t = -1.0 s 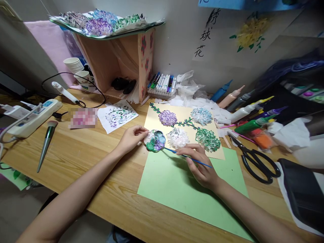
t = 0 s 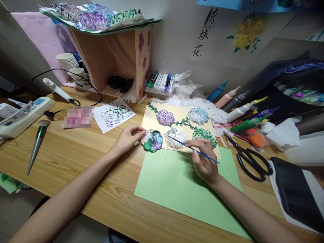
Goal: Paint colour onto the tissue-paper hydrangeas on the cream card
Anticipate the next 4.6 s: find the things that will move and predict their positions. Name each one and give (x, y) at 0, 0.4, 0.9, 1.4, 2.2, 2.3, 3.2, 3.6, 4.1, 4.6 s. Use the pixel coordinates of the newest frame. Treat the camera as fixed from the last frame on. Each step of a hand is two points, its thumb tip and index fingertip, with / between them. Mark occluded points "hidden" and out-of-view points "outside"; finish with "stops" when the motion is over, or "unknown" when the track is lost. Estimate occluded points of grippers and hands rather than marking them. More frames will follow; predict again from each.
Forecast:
blue paintbrush: (194, 150) (194, 150) (193, 150) (196, 151) (191, 151) (194, 153) (185, 155) (183, 157) (185, 159) (189, 161)
right hand: (194, 150)/(186, 148) (194, 150)/(186, 148) (194, 151)/(185, 148) (195, 151)/(187, 148) (192, 153)/(185, 151) (193, 154)/(185, 151) (186, 155)/(179, 154) (184, 158)/(176, 154) (185, 158)/(177, 158) (190, 160)/(182, 161)

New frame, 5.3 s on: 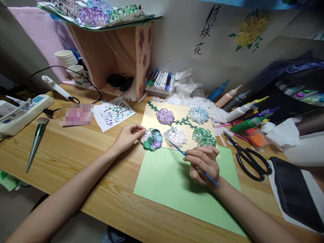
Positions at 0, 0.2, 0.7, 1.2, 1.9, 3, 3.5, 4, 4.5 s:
blue paintbrush: (192, 162) (187, 166) (183, 157) (200, 152) (196, 160) (181, 154) (203, 151) (202, 155) (205, 158)
right hand: (193, 161)/(184, 163) (187, 163)/(178, 164) (183, 157)/(175, 158) (200, 153)/(191, 153) (194, 159)/(187, 157) (181, 155)/(173, 154) (204, 152)/(197, 152) (201, 155)/(194, 156) (201, 158)/(194, 159)

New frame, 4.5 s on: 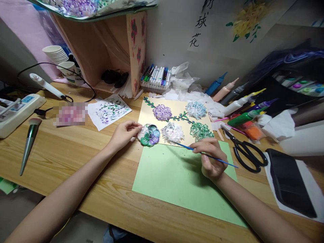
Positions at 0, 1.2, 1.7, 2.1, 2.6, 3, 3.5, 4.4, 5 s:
blue paintbrush: (202, 153) (177, 152) (178, 151) (200, 160) (197, 160) (194, 158) (197, 161) (175, 148) (183, 149)
small flower-shaped paint palette: (149, 135) (148, 128) stops
right hand: (199, 153)/(192, 154) (178, 152)/(170, 150) (180, 153)/(171, 149) (197, 160)/(188, 159) (195, 160)/(186, 159) (194, 159)/(185, 157) (192, 158)/(185, 156) (174, 149)/(165, 146) (182, 149)/(173, 147)

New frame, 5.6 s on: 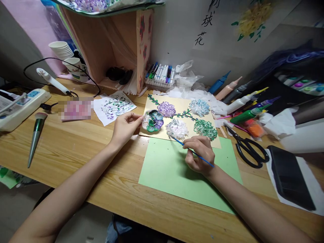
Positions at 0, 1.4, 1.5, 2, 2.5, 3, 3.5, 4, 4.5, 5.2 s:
blue paintbrush: (192, 151) (194, 148) (193, 147) (192, 143) (189, 147) (186, 141) (189, 137) (184, 139) (182, 141) (205, 134)
left hand: (147, 117)/(143, 118) (148, 117)/(143, 119) (148, 117)/(143, 118) (148, 117)/(144, 118) (147, 117)/(144, 119) (150, 117)/(145, 119) (150, 117)/(146, 119) (151, 121)/(149, 122) (151, 121)/(150, 122) (151, 119)/(147, 121)
right hand: (189, 150)/(183, 151) (191, 147)/(184, 146) (190, 147)/(183, 146) (188, 144)/(184, 142) (187, 145)/(181, 145) (184, 141)/(177, 140) (188, 136)/(181, 137) (183, 139)/(176, 140) (180, 141)/(173, 142) (209, 135)/(201, 132)

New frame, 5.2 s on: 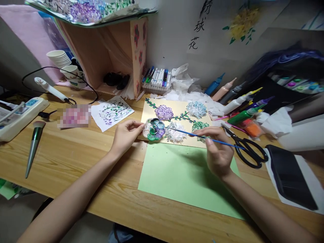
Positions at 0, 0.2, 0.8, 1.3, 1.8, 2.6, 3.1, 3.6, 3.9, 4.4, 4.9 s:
blue paintbrush: (201, 137) (215, 132) (211, 134) (208, 133) (205, 133) (189, 151) (190, 150) (206, 136) (205, 135) (203, 133) (203, 132)
right hand: (206, 138)/(198, 136) (218, 133)/(213, 132) (215, 134)/(208, 134) (211, 133)/(205, 133) (210, 134)/(203, 132) (190, 154)/(181, 149) (193, 151)/(182, 148) (210, 137)/(200, 136) (209, 136)/(200, 135) (207, 135)/(198, 133) (206, 134)/(196, 132)

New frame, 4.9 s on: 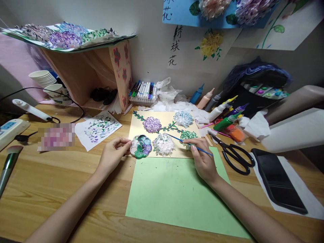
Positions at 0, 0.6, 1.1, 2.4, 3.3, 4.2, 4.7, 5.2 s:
blue paintbrush: (189, 144) (179, 165) (174, 167) (189, 152) (169, 117) stops
right hand: (191, 146)/(182, 144) (183, 167)/(173, 165) (177, 170)/(167, 166) (191, 155)/(180, 153) (170, 100)/(169, 117) (168, 102)/(168, 117) (164, 105)/(166, 120) (162, 107)/(163, 123)

